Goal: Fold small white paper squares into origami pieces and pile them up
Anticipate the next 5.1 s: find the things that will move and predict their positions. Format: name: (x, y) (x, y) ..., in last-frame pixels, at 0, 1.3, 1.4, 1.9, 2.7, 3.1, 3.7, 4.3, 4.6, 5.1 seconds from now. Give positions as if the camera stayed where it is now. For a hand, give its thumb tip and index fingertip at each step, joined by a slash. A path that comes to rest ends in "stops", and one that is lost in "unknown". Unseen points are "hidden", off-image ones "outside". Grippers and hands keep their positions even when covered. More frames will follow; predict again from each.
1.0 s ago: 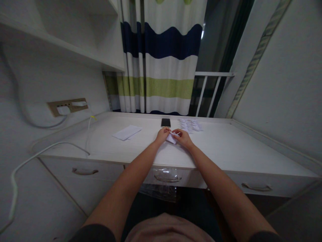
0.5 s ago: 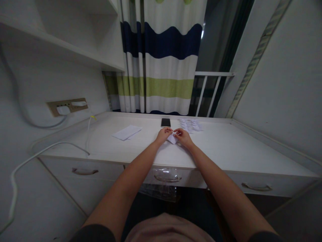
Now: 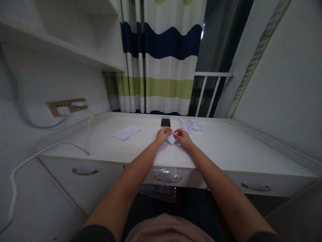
folded white origami paper: (172, 138) (174, 130) stops
right hand: (172, 134)/(174, 134) (178, 131)/(179, 129) (177, 131)/(178, 129) (177, 132)/(178, 129) (177, 132)/(178, 130) (175, 133)/(174, 131) (175, 134)/(174, 132) (177, 132)/(174, 131) (176, 131)/(175, 130) (176, 131)/(176, 129)

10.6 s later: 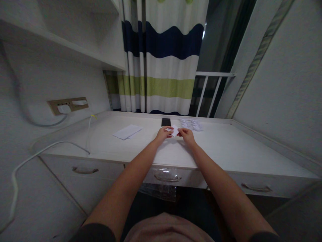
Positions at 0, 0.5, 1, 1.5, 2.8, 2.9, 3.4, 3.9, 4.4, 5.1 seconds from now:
right hand: (178, 128)/(177, 134) (179, 127)/(178, 133) (176, 130)/(177, 129) stops

